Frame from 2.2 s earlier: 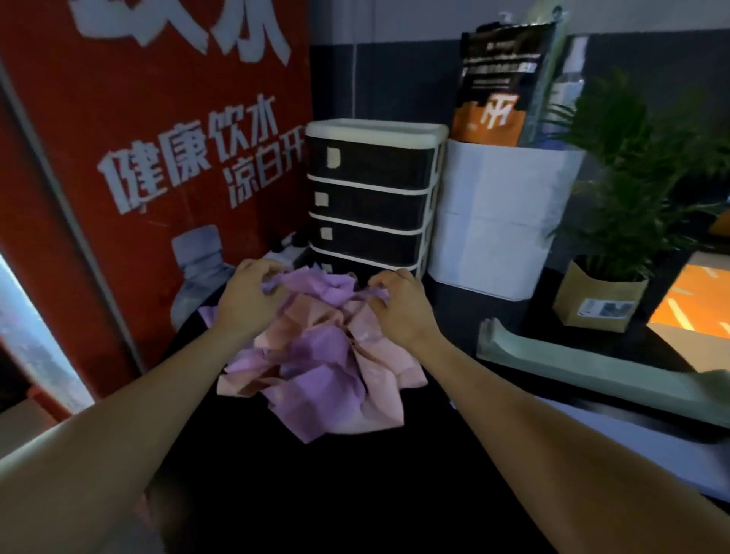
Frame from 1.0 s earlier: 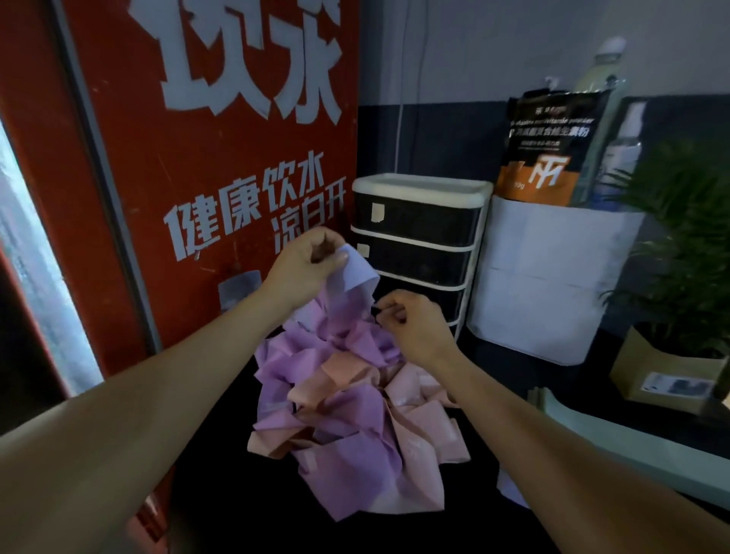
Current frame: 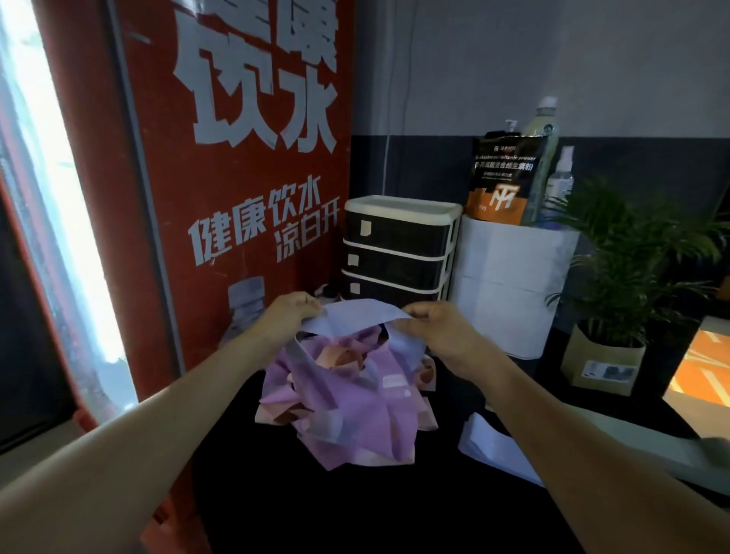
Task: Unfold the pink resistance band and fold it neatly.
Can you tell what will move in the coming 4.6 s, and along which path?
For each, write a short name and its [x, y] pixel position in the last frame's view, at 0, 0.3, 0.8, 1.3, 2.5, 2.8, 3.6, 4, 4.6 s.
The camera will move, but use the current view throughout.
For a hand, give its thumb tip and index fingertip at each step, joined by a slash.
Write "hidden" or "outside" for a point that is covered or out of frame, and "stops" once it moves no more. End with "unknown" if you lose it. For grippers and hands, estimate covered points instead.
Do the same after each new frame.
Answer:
lavender-blue resistance band: [348, 319] [368, 366] [428, 394] [419, 364] [461, 388] [448, 323] [540, 320] [465, 325] [462, 381]
bunch of pink and purple bands: [342, 394] [342, 394] [331, 383] [342, 388] [342, 388] [349, 399] [358, 390] [375, 410] [375, 410]
left hand: [318, 313]/[318, 316] [345, 359]/[356, 361] [427, 416]/[415, 414] [324, 261]/[325, 266] [426, 398]/[433, 397] [342, 317]/[348, 324] [340, 353]/[340, 326] [484, 245]/[483, 238] [474, 268]/[471, 267]
right hand: [389, 320]/[390, 330] [406, 333]/[400, 339] [459, 361]/[435, 350] [462, 366]/[460, 362] [487, 342]/[472, 343] [512, 277]/[498, 271] [560, 245]/[545, 253] [514, 251]/[497, 245] [493, 297]/[482, 291]

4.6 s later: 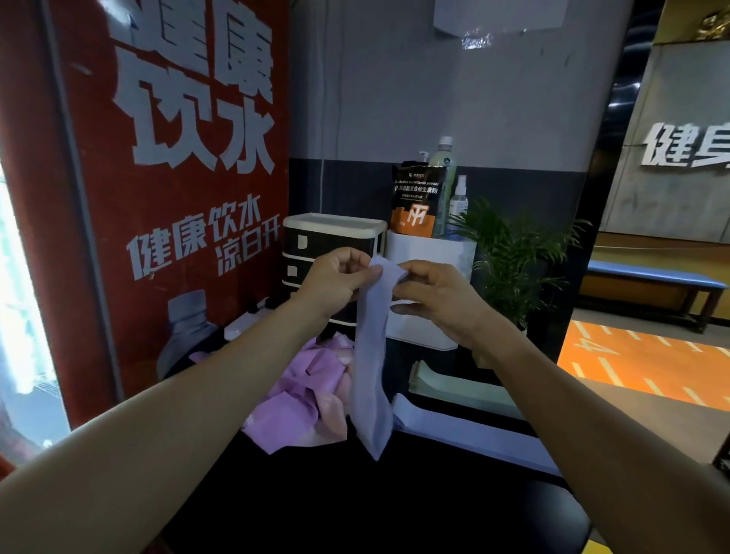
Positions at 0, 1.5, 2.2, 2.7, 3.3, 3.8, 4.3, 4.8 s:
lavender-blue resistance band: [372, 354] [445, 351] [500, 407] [494, 436] [489, 437] [488, 435] [488, 437] [477, 431]
left hand: [379, 268]/[376, 267] [422, 260]/[422, 252] [398, 363]/[399, 362] [398, 405]/[396, 397] [399, 410]/[394, 401] [402, 422]/[401, 393] [400, 422]/[398, 397] [369, 398]/[372, 381]
right hand: [391, 288]/[384, 284] [423, 353]/[421, 337] [572, 434]/[579, 440] [585, 448]/[586, 442] [469, 446]/[471, 429] [475, 443]/[471, 434] [479, 441]/[467, 429] [434, 411]/[430, 396]

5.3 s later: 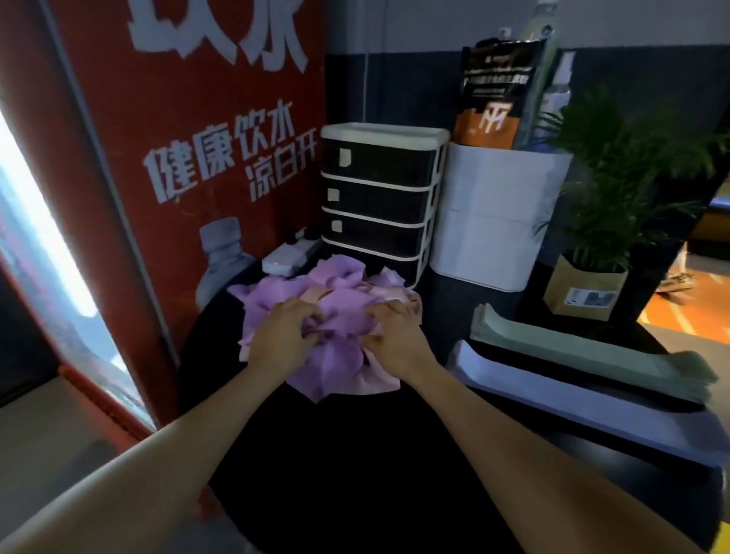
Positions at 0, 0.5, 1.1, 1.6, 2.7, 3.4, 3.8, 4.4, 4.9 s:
lavender-blue resistance band: hidden hidden [346, 368] [324, 312] [387, 288] [441, 327] [439, 365] [455, 341] [468, 312]
bunch of pink and purple bands: [328, 326] [322, 320] [321, 310] [309, 303] [315, 329] stops
left hand: [322, 336]/[320, 319] [268, 282]/[273, 285] [347, 343]/[340, 321] [299, 277]/[280, 258] [358, 272]/[346, 266] [394, 324]/[396, 310] [455, 305]/[451, 294] [450, 251]/[476, 243] [452, 315]/[446, 298]
right hand: [358, 336]/[366, 310] [386, 327]/[383, 327] [375, 249]/[373, 250] [342, 315]/[347, 300] [399, 251]/[399, 260] [492, 291]/[479, 269] [470, 307]/[456, 276] [477, 254]/[481, 223] [514, 228]/[523, 220]

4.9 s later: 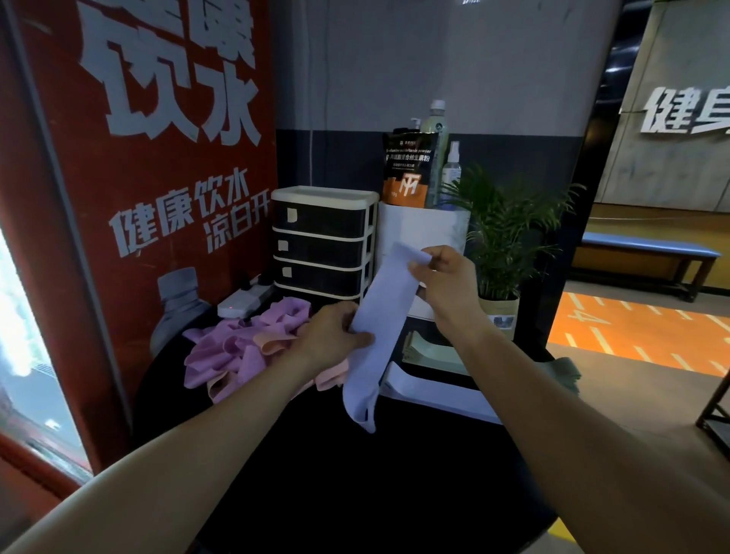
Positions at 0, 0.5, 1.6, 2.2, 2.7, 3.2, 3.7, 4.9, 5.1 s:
lavender-blue resistance band: [380, 331] [386, 330] [382, 332] [382, 362] [389, 387] [393, 347] [468, 364] [470, 401] [473, 401]
left hand: [372, 337]/[368, 324] [374, 378]/[361, 361] [300, 338]/[315, 329] [311, 377]/[325, 356] [323, 363]/[333, 362] [421, 339]/[413, 318] [391, 387]/[386, 385] [398, 370]/[392, 367] [399, 370]/[393, 369]
right hand: [410, 268]/[413, 263] [420, 273]/[418, 265] [460, 314]/[451, 315] [470, 342]/[472, 346] [449, 325]/[448, 331] [433, 281]/[436, 292] [562, 326]/[559, 332] [547, 390]/[557, 379] [476, 400]/[479, 388]

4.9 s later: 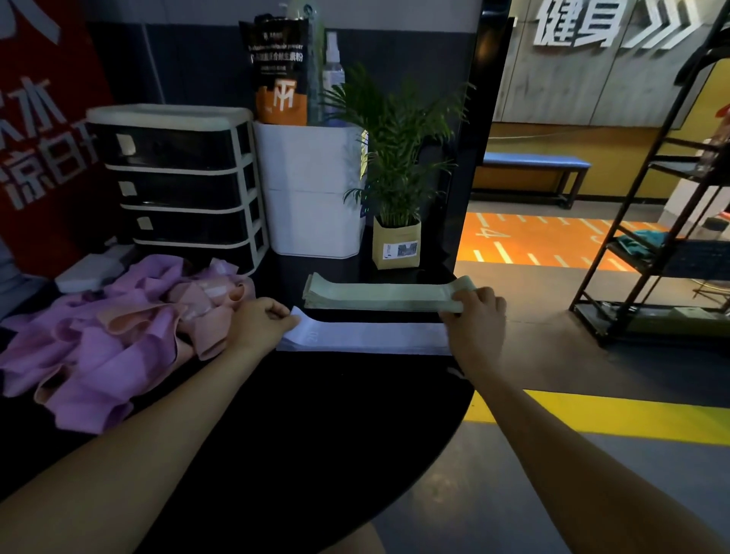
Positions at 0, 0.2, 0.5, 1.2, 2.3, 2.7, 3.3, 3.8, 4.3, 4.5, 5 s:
lavender-blue resistance band: [374, 336] [373, 335] [368, 334] [352, 334] [197, 329] stops
pink resistance band: hidden hidden hidden hidden hidden hidden hidden [128, 256] [180, 216] [193, 239] [219, 281]
bunch of pink and purple bands: [131, 331] [131, 331] [131, 331] [131, 331] [144, 336] [134, 290] [128, 322] [129, 332] [130, 330] [130, 337] [134, 336]
left hand: [295, 318]/[289, 316] [297, 318]/[290, 318] [295, 323]/[288, 310] [293, 338]/[289, 313] [135, 322]/[103, 295] [132, 262]/[121, 235] [75, 312]/[55, 315] [127, 266]/[87, 234] [130, 249]/[130, 263] [108, 274]/[102, 294] [118, 274]/[99, 305]
right hand: [446, 311]/[455, 298] [378, 334]/[382, 321] [374, 341]/[373, 335] [376, 344]/[370, 334] [181, 301]/[192, 275] [154, 228]/[133, 210] [125, 319]/[122, 293] [139, 229]/[119, 217] [224, 154]/[205, 137] [258, 173]/[239, 157] [244, 264]/[233, 255]

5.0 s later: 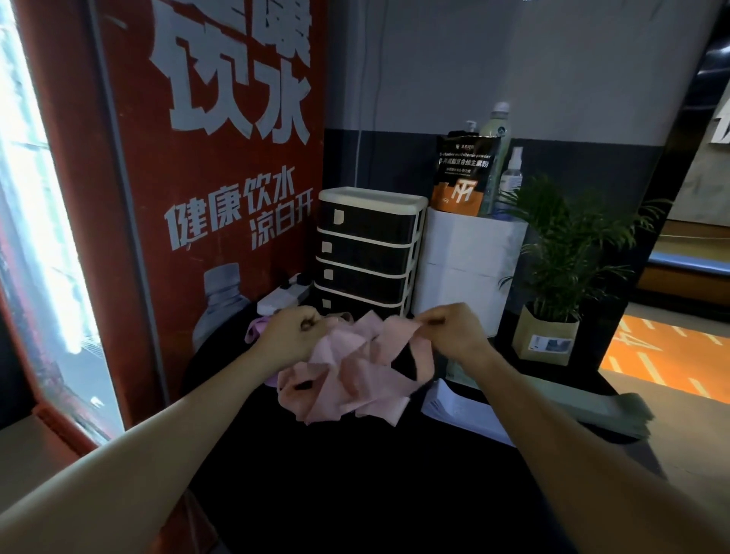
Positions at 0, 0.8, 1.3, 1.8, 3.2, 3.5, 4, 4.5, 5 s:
pink resistance band: [397, 340] [370, 322] [362, 363] [354, 373] [459, 296] [431, 336] [446, 349] [431, 347] [431, 324]
bunch of pink and purple bands: [336, 371] [342, 382] [343, 392] [335, 389] [334, 367] [331, 371] [330, 360] [339, 377] [339, 377]
left hand: [332, 318]/[314, 339] [365, 339]/[365, 317] [355, 320]/[362, 333] [353, 314]/[359, 321] [292, 333]/[277, 323] [387, 356]/[367, 332] [329, 298]/[326, 291] [432, 292]/[421, 289] [434, 249]/[432, 241]
right hand: [422, 331]/[412, 321] [388, 304]/[377, 303] [370, 340]/[382, 347] [355, 370]/[363, 379] [523, 231]/[514, 231] [458, 257]/[447, 262] [471, 268]/[462, 279] [431, 281]/[435, 276] [460, 251]/[456, 234]

